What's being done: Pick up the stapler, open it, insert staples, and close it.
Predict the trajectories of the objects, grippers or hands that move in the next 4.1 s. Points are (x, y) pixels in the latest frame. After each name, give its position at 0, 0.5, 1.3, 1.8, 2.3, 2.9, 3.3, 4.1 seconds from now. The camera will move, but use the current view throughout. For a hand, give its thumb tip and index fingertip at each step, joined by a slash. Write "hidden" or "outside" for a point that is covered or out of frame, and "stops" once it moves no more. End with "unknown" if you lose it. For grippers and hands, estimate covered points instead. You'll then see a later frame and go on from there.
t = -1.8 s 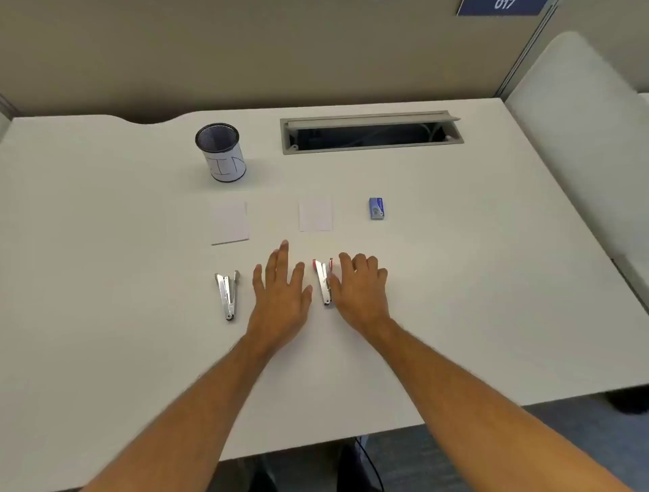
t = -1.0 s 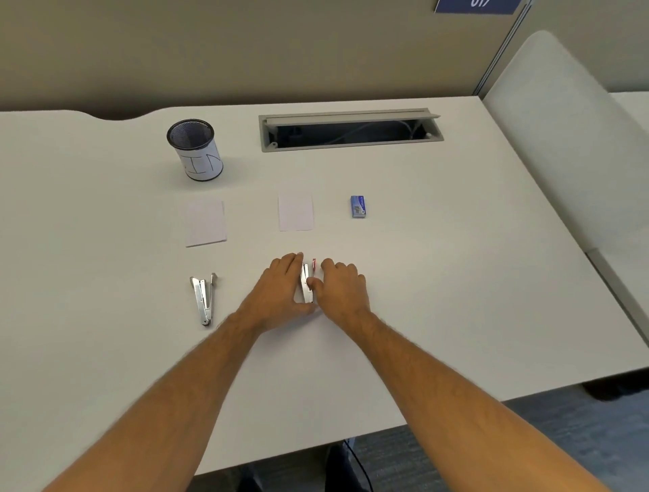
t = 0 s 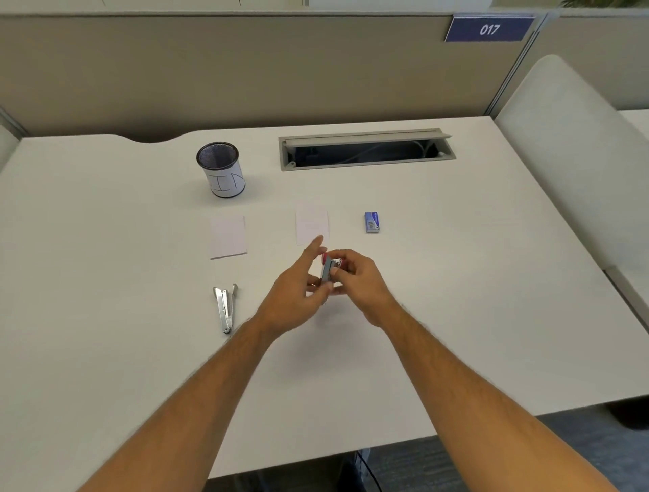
silver stapler with pink tips: (328, 270) (324, 282) (321, 277) (328, 291) (334, 305) (331, 307) (332, 304) (335, 297)
left hand: (332, 283)/(322, 234) (319, 263)/(320, 257) (297, 270)/(297, 272) (329, 278)/(338, 286) (335, 282)/(332, 272) (331, 277)/(335, 275) (330, 286)/(339, 276) (334, 292)/(339, 283)
right hand: (335, 270)/(326, 258) (324, 265)/(323, 264) (354, 255)/(344, 251) (340, 248)/(337, 242) (340, 263)/(339, 257) (338, 265)/(337, 259) (338, 262)/(337, 256) (344, 258)/(342, 252)

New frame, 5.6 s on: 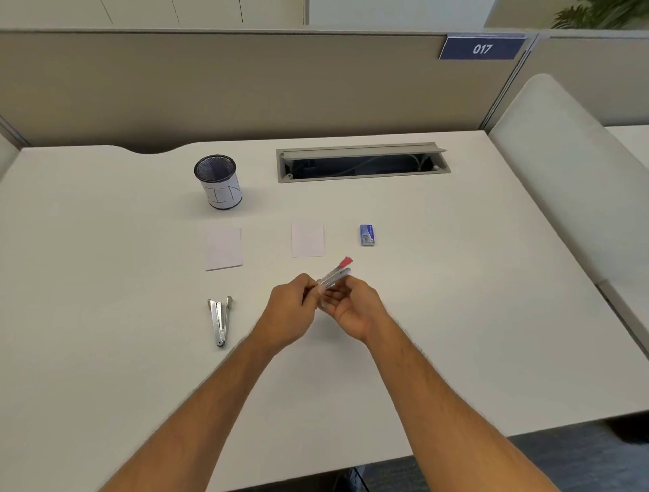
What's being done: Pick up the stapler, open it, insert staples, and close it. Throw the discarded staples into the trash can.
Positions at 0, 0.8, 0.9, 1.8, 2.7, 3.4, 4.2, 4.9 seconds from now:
silver stapler with pink tips: (333, 277) (339, 276) (332, 271) (326, 329) (319, 317) stops
small piece of staples: hidden hidden hidden hidden hidden (307, 261) (244, 190) (220, 174)
left hand: (317, 285)/(316, 297) (321, 288)/(324, 286) (316, 284)/(316, 293) (330, 324)/(334, 304) (321, 306)/(322, 307) (303, 260)/(304, 268) (217, 206)/(224, 215) (197, 192)/(205, 195)
right hand: (335, 284)/(322, 284) (332, 284)/(323, 281) (330, 283)/(319, 282) (325, 292)/(322, 298) (346, 283)/(342, 278) (305, 266)/(300, 256) (251, 186)/(248, 185) (223, 166)/(223, 169)

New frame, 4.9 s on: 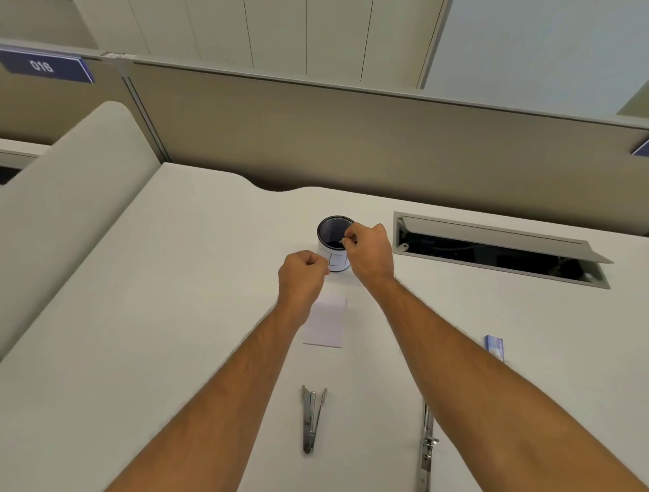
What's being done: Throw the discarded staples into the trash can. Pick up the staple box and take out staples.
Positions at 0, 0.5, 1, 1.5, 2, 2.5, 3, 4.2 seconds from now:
small blue staple box: (494, 348) (494, 348) (494, 348) (494, 348) (494, 348) (494, 348) (493, 345) (530, 384)
left hand: (319, 262)/(327, 267) (319, 270)/(326, 275) (345, 321)/(354, 326) (396, 382)/(402, 388) (408, 405)/(413, 408) (411, 427)/(428, 423) (408, 384)/(428, 375) (545, 391)/(524, 378)
right hand: (348, 234)/(346, 235) (356, 239)/(352, 239) (384, 301)/(381, 300) (438, 369)/(431, 367) (457, 411)/(450, 409) (485, 401)/(473, 391) (495, 359)/(485, 354) (532, 403)/(557, 387)

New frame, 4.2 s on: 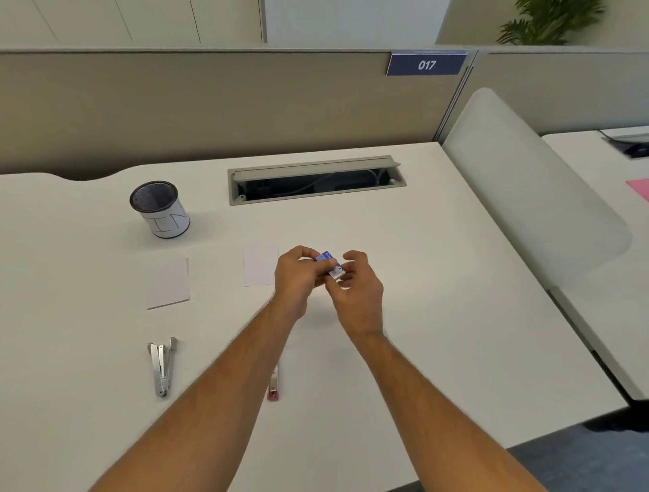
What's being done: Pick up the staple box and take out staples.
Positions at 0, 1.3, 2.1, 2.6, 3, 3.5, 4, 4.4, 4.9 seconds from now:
small blue staple box: (330, 265) (318, 273) (319, 275) (315, 273) stops
left hand: (336, 264)/(323, 261) (308, 258)/(302, 263) (318, 268)/(303, 262) stops
right hand: (329, 276)/(342, 258) (336, 293)/(340, 282) (333, 292)/(337, 281) (345, 289)/(341, 281) (349, 289)/(342, 284) (344, 290)/(332, 279) (337, 283)/(332, 281) (335, 283)/(333, 279) (347, 266)/(347, 267)

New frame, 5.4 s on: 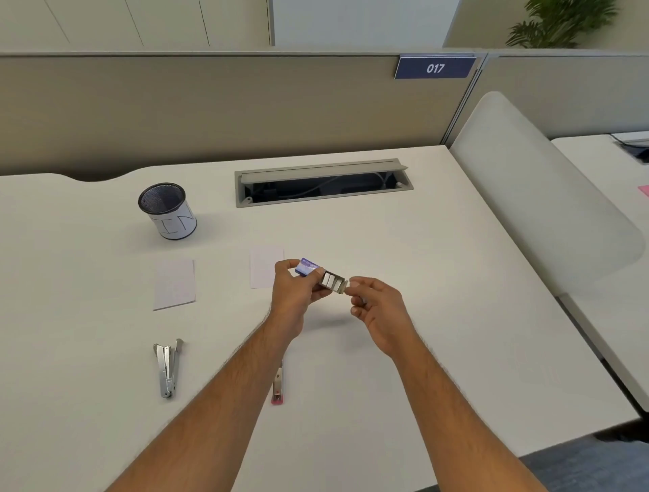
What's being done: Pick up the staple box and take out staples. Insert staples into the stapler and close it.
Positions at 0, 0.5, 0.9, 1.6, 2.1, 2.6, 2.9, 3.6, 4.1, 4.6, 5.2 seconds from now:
silver stapler with pink tips: (278, 383) (278, 383) (278, 383) (278, 383) (278, 383) (278, 383) (278, 383) (278, 383) (278, 383) (264, 365) (267, 364)
small blue staple box: (320, 275) (326, 275) (331, 275) (339, 281) (342, 272) stops
left hand: (322, 270)/(302, 262) (325, 269)/(314, 263) (332, 278)/(328, 268) (326, 280)/(324, 273) (264, 290)/(280, 279) (283, 290)/(288, 281) (286, 293)/(284, 296) (276, 300)/(276, 303) (258, 329)/(261, 328) (287, 350)/(271, 355) (284, 356)/(272, 359)
right hand: (350, 289)/(349, 286) (346, 289)/(345, 285) (342, 287)/(346, 286) (338, 289)/(346, 286) (341, 278)/(355, 280) (329, 292)/(322, 277) (301, 299)/(298, 282) (278, 308)/(278, 290) (284, 323)/(283, 311) (278, 331)/(277, 320) (280, 333)/(279, 321)

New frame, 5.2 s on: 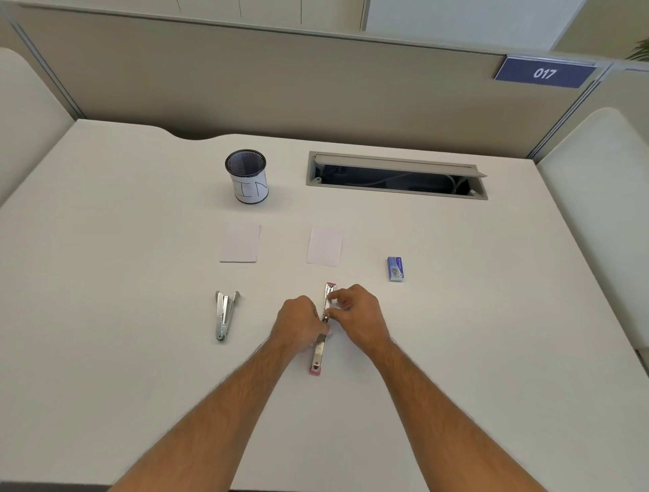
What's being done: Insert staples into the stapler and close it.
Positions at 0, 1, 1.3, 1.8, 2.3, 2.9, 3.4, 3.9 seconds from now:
right hand: (327, 309)/(328, 299) (335, 303)/(327, 304) (335, 297)/(329, 298) (333, 323)/(325, 311) (331, 306)/(327, 306) (336, 320)/(334, 318) (340, 304)/(336, 294) (332, 302)/(334, 293)

